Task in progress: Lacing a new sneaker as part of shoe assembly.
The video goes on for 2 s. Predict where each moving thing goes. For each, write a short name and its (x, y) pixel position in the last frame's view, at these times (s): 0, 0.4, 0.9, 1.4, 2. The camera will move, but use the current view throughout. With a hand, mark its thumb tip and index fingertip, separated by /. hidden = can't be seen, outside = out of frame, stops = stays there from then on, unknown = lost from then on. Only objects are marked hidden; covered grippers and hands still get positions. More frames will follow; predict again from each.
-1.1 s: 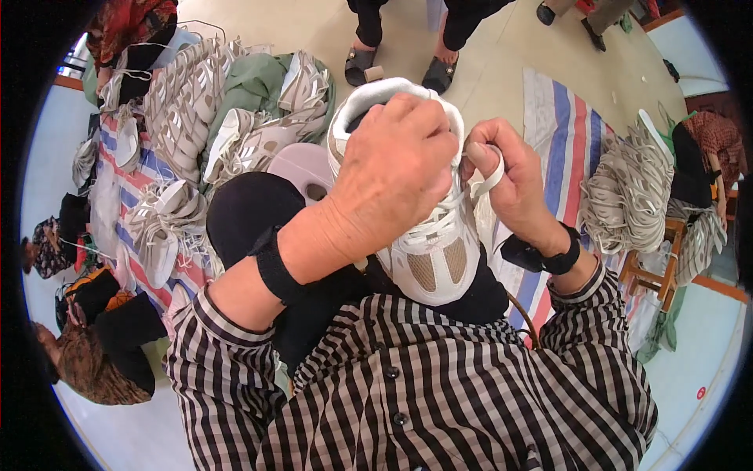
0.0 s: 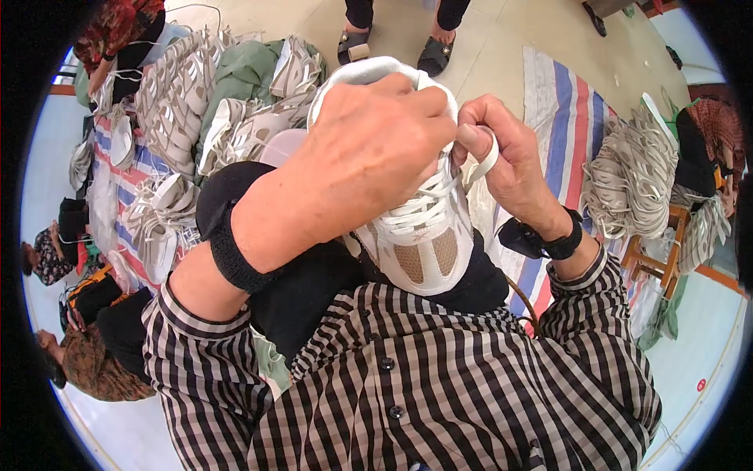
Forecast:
right hand: (462, 125)/(463, 134) (457, 122)/(456, 135) (462, 123)/(462, 132) (447, 123)/(446, 133) (453, 127)/(453, 137)

